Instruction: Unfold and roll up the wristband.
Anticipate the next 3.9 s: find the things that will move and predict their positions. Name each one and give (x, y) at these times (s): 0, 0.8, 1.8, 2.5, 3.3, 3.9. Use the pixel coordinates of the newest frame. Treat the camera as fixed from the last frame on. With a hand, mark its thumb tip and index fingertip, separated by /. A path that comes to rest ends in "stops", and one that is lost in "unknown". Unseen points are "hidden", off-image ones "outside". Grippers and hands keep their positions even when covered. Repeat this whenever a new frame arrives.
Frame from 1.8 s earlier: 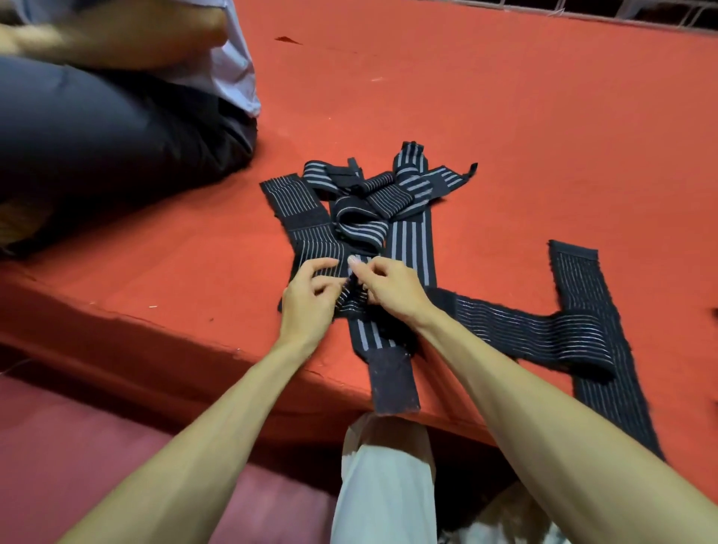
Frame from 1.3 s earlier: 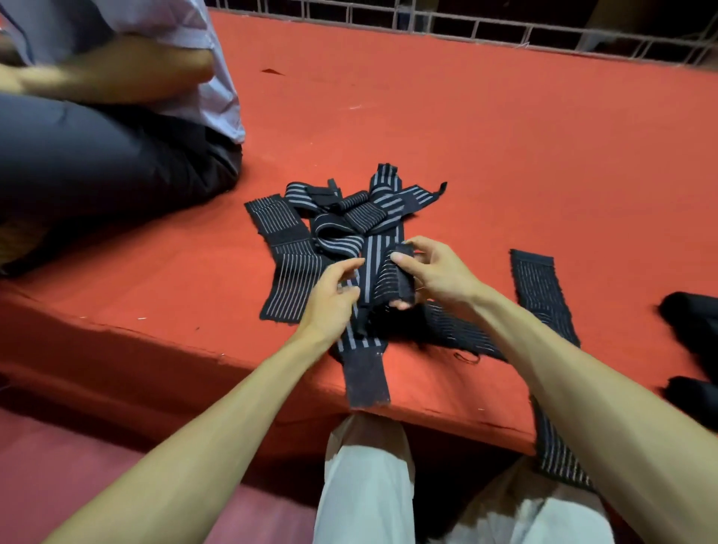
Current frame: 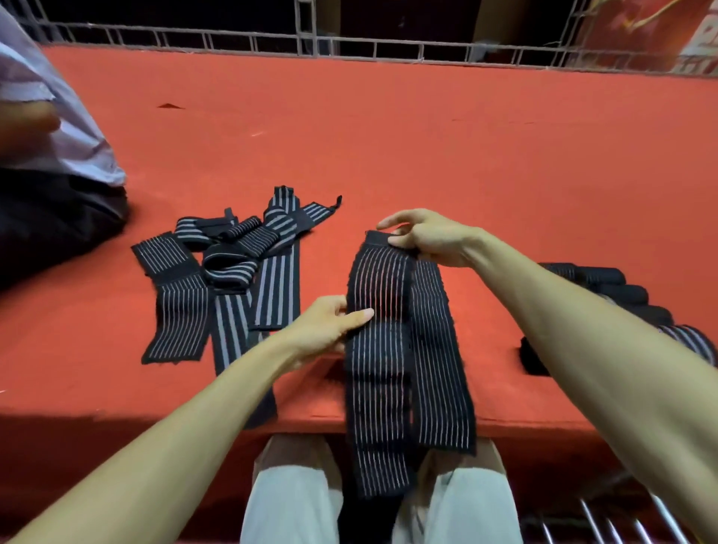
black thin-striped wristband: (377, 359) (373, 358) (370, 381) (370, 381) (370, 381) (377, 350)
black thin-striped wristband: (438, 353) (438, 353) (430, 356) (455, 323) (377, 348) (376, 331)
left hand: (372, 312)/(377, 318) (361, 291)/(353, 285) (420, 300)/(414, 297) (446, 314)/(451, 312) (380, 335)/(374, 318) (367, 254)/(363, 254)
right hand: (392, 240)/(379, 233) (378, 253)/(385, 250) (431, 253)/(437, 253) (455, 211)/(449, 209) (402, 273)/(401, 266) (384, 259)/(386, 257)

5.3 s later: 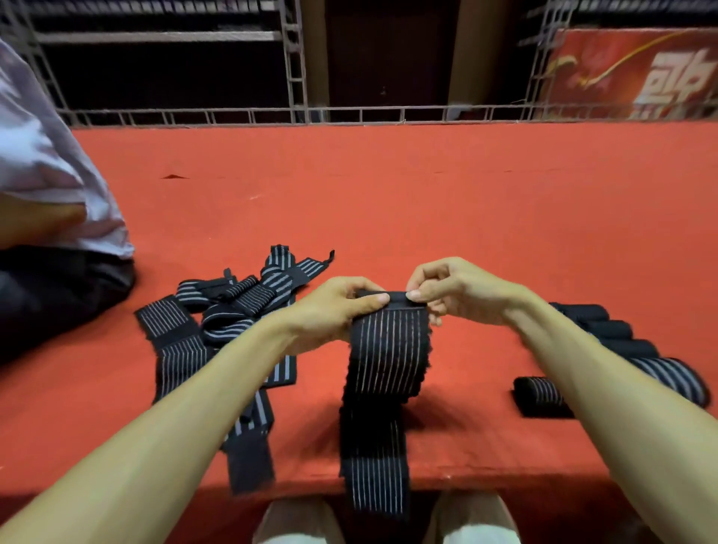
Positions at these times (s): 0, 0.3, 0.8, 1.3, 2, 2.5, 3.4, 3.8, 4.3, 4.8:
black thin-striped wristband: (381, 387) (396, 395) (383, 412) (385, 410) (382, 414) (382, 409) (379, 407) (380, 405) (381, 400) (385, 393)
black thin-striped wristband: (384, 376) (397, 400) (381, 402) (383, 392) (380, 400) (380, 396) (378, 394) (378, 391) (379, 388) (383, 382)
left hand: (388, 298)/(392, 303) (392, 287)/(397, 290) (367, 318)/(374, 315) (373, 316)/(376, 313) (366, 327)/(372, 319) (367, 310)/(371, 317) (365, 330)/(373, 311) (364, 313)/(370, 314) (366, 328)/(367, 311) (367, 313)/(371, 307)
right hand: (407, 304)/(411, 299) (409, 281)/(416, 284) (381, 303)/(381, 322) (381, 322)/(382, 319) (380, 313)/(378, 324) (378, 328)/(381, 320) (376, 326)/(379, 320) (374, 333)/(379, 321) (376, 312)/(372, 323) (377, 330)/(380, 318)

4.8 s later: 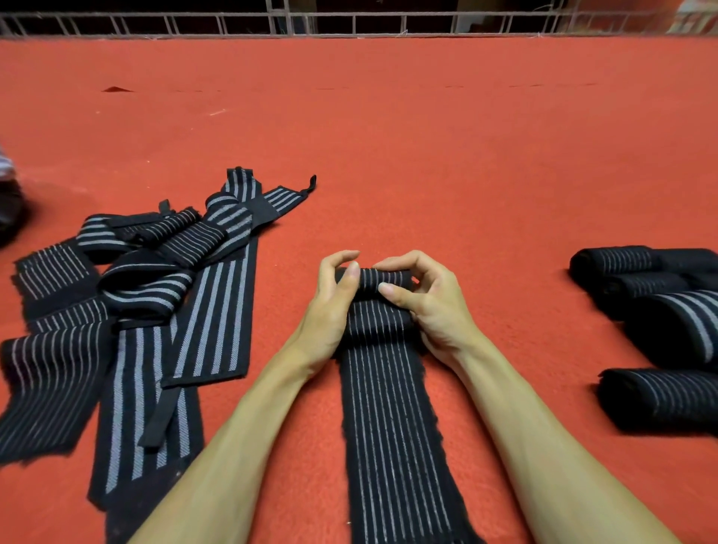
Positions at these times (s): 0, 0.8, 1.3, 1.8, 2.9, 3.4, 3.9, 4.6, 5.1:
black thin-striped wristband: (387, 376) (381, 358) (376, 341) (359, 324) (366, 304) (376, 297) (367, 293) (379, 279) (543, 302)
black thin-striped wristband: (387, 376) (381, 358) (376, 341) (359, 324) (366, 304) (376, 297) (367, 293) (379, 279) (543, 302)
left hand: (361, 266)/(367, 255) (361, 294)/(370, 258) (355, 264)/(357, 261) (337, 281)/(337, 248) (359, 280)/(354, 248) (370, 289)/(363, 247) (368, 285)/(357, 257) (372, 284)/(358, 257) (509, 317)/(493, 283)
right hand: (377, 291)/(382, 272) (378, 266)/(370, 268) (369, 276)/(382, 256) (368, 281)/(369, 260) (379, 261)/(373, 261) (389, 279)/(387, 266) (381, 258)/(374, 261) (390, 302)/(403, 269) (590, 308)/(560, 274)

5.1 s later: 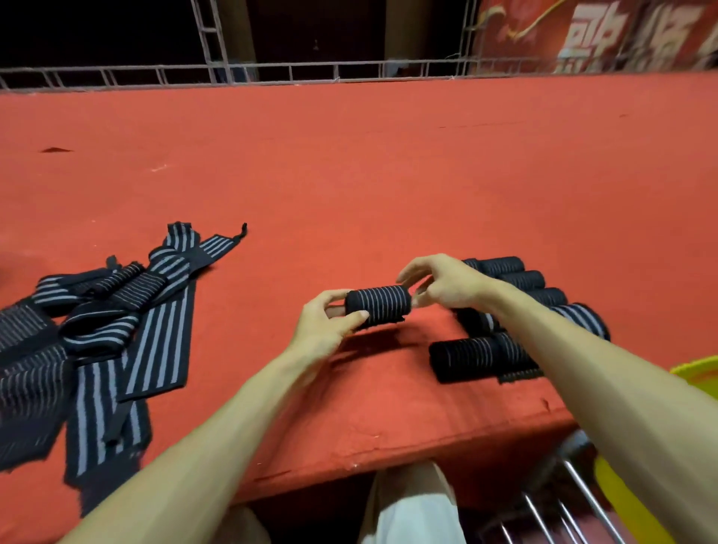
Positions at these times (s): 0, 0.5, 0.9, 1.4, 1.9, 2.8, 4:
black thin-striped wristband: (378, 304) (440, 326) (430, 331) stops
black thin-striped wristband: (378, 304) (440, 326) (430, 331) stops
black wristband with wide grey stripes: (160, 333) (160, 333) (160, 333) (160, 333) (163, 329) (257, 321) (259, 328)
black wristband with wide grey stripes: (183, 261) (183, 261) (183, 261) (183, 261) (183, 261) (183, 261) (171, 239)
left hand: (365, 317)/(356, 295) (429, 338)/(423, 324) (336, 336)/(343, 319) (120, 379)/(122, 366) (170, 359)/(147, 341) (272, 352)/(265, 346) (153, 245)/(159, 246)
right hand: (415, 304)/(398, 284) (453, 272)/(442, 263) (381, 292)/(368, 286) (206, 346)/(198, 342) (170, 313)/(187, 328) (304, 341)/(317, 345) (189, 258)/(213, 262)

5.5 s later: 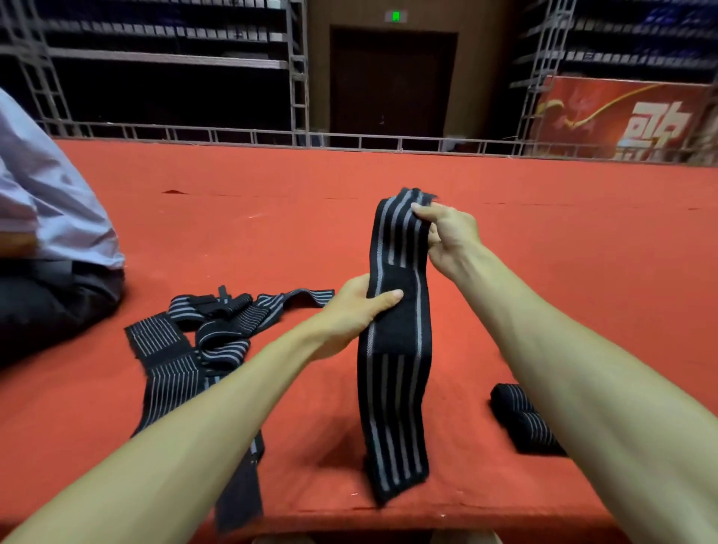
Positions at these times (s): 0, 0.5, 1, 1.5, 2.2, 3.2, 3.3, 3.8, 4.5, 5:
black wristband with wide grey stripes: (396, 331) (380, 378) (362, 371) (358, 415) stops
black wristband with wide grey stripes: (273, 305) (273, 305) (273, 305) (273, 305) (282, 292) (302, 352) (300, 347) (317, 341) (326, 366) (340, 364)
black thin-striped wristband: (249, 319) (249, 319) (249, 319) (249, 319) (249, 319) (276, 307) (273, 306) (263, 289) (273, 301) (271, 297)
black wristband with wide grey stripes: (222, 344) (222, 344) (222, 344) (222, 344) (222, 344) (222, 344) (222, 344) (218, 341) (229, 340) (235, 335)
left hand: (400, 293)/(406, 289) (375, 349)/(383, 347) (365, 352)/(352, 348) (279, 320)/(274, 307) (247, 297)/(252, 292) (276, 331)/(274, 352) (267, 325)/(264, 347) (229, 308)/(235, 314) (229, 336)/(239, 323) (226, 334)/(237, 322)
right hand: (410, 214)/(413, 208) (388, 290)/(392, 273) (369, 308)/(371, 298) (328, 292)/(324, 291) (281, 278)/(298, 297) (308, 338)/(305, 342) (308, 338)/(304, 343) (362, 336)/(356, 341) (305, 344)/(313, 336) (306, 316)/(311, 327)

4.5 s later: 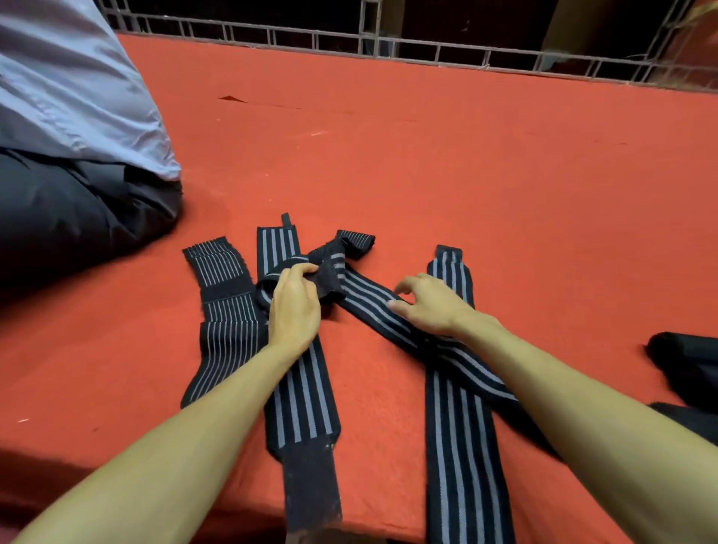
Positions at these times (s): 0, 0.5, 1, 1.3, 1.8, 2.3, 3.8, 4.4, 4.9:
black wristband with wide grey stripes: (409, 331) (431, 335) (511, 373) (483, 380) (482, 389) (490, 386) outside (516, 355) (522, 390)
black thin-striped wristband: (353, 243) (354, 238) (424, 278) (426, 286) (425, 304) (429, 289) (395, 328) stops
black wristband with wide grey stripes: (294, 280) (301, 276) (350, 301) (358, 306) (331, 292) (351, 312) (300, 306) stops
left hand: (299, 280)/(311, 265) (295, 278)/(308, 264) (343, 274)/(360, 269) (375, 265)/(370, 292) (408, 295)/(440, 283) (417, 276)/(418, 271) outside (510, 327)/(496, 325) (494, 344)/(487, 319)
right hand: (387, 302)/(395, 292) (394, 269)/(400, 284) (523, 303)/(521, 303) (486, 302)/(477, 300) (432, 318)/(436, 305) (442, 315)/(442, 312) outside (523, 249)/(525, 237) (519, 299)/(525, 287)

